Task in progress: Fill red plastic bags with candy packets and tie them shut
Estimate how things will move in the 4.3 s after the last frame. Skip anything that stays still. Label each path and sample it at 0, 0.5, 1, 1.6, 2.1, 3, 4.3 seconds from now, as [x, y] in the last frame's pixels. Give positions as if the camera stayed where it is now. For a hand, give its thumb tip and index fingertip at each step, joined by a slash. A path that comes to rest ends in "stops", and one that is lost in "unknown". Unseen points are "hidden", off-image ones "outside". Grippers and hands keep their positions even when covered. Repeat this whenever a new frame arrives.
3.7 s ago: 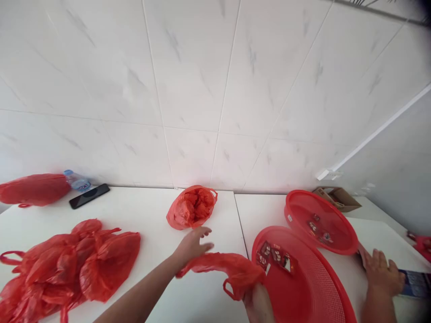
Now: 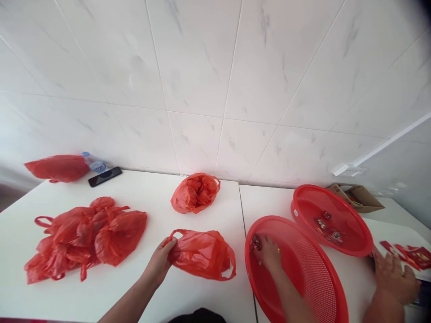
red plastic bag: [202, 254] [199, 248] [200, 248] [195, 240] [196, 237] [188, 263] [195, 267]
handful of candy packets: hidden hidden hidden [188, 237] [179, 236] hidden hidden
left hand: [179, 238]/[178, 243] [174, 239]/[172, 243] [174, 236]/[172, 242] [172, 238]/[169, 242] [170, 219]/[168, 221] [186, 246]/[187, 241] [187, 258]/[188, 259]

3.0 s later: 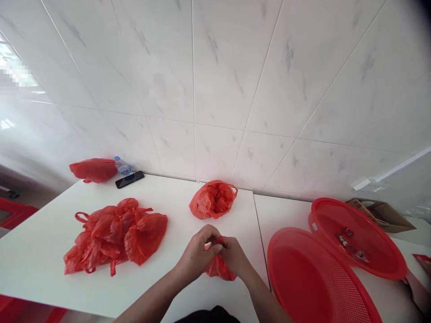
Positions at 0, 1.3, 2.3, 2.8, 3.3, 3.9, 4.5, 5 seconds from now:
red plastic bag: [219, 263] [219, 270] [208, 275] [133, 218] [145, 205] stops
red plastic bag: hidden hidden hidden hidden hidden hidden [230, 233] [265, 247]
red plastic bag: hidden hidden hidden hidden hidden hidden [220, 217] [210, 232]
left hand: [217, 247]/[219, 242] [211, 261]/[213, 262] [207, 278]/[215, 257] [129, 230]/[140, 215] [153, 209]/[155, 203] [205, 225]/[214, 210] [225, 250]/[227, 221] [191, 224]/[194, 221]
right hand: [214, 244]/[214, 254] [223, 248]/[222, 240] [219, 261]/[214, 259] [229, 283]/[228, 286] [233, 279]/[232, 281] [223, 208]/[222, 201] [236, 236]/[235, 235] [269, 244]/[267, 250]

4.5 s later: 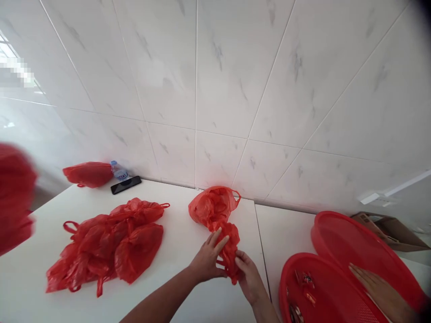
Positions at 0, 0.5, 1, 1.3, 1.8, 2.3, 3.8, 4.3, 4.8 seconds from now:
red plastic bag: [230, 251] [268, 270] [246, 289] [243, 295] [229, 302] [224, 285] [228, 313] [232, 296] [228, 292]
red plastic bag: [220, 232] [208, 249] [201, 250] [200, 245] [202, 250] stops
handful of dark candy packets: [296, 313] [296, 313] [296, 313] [296, 313] [296, 313] [296, 313] hidden hidden [274, 305]
left hand: [223, 271]/[226, 237] [187, 238]/[191, 235] [196, 290]/[207, 265] [197, 259]/[204, 249] [218, 278]/[220, 283] [191, 251]/[190, 259] [206, 278]/[204, 272] [208, 269]/[207, 272] [211, 273]/[208, 273]
right hand: [236, 256]/[235, 254] [273, 267]/[271, 273] [257, 285]/[254, 301] [257, 296]/[249, 311] [246, 278]/[233, 287] [252, 291]/[249, 286] [282, 295]/[276, 290] unknown

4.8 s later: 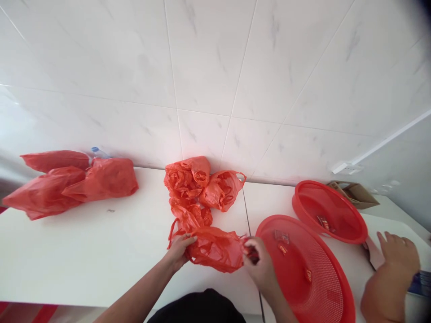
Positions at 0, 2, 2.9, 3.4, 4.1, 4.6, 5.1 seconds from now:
red plastic bag: [215, 249] [203, 242] hidden hidden [200, 238] [202, 229] [193, 255]
handful of dark candy packets: [251, 253] [202, 237] [202, 237] [202, 237] [198, 237] [208, 229] hidden
small orange candy packets: [283, 249] hidden hidden [265, 240] hidden hidden hidden
left hand: [199, 237]/[197, 238] [188, 239]/[185, 229] unknown

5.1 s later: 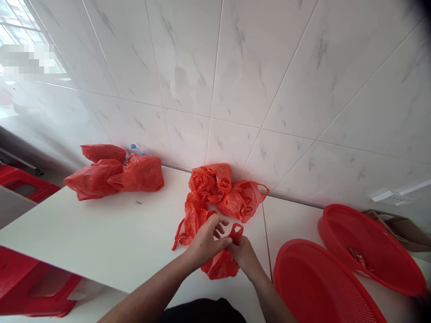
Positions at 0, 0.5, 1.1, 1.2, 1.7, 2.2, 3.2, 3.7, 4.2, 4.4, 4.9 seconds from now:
red plastic bag: [222, 260] [222, 269] [221, 267] [222, 261] [220, 234] [224, 235] [123, 205] stops
red plastic bag: [193, 222] [193, 222] [193, 222] [193, 222] [193, 222] [193, 222] [193, 222] [199, 225] [211, 227] [220, 228] [237, 240]
left hand: [228, 245]/[230, 232] [220, 252]/[224, 252] [221, 250]/[220, 252] [220, 245]/[221, 246] [200, 232]/[203, 233] [225, 240]/[228, 235] [186, 222]/[177, 212] unknown

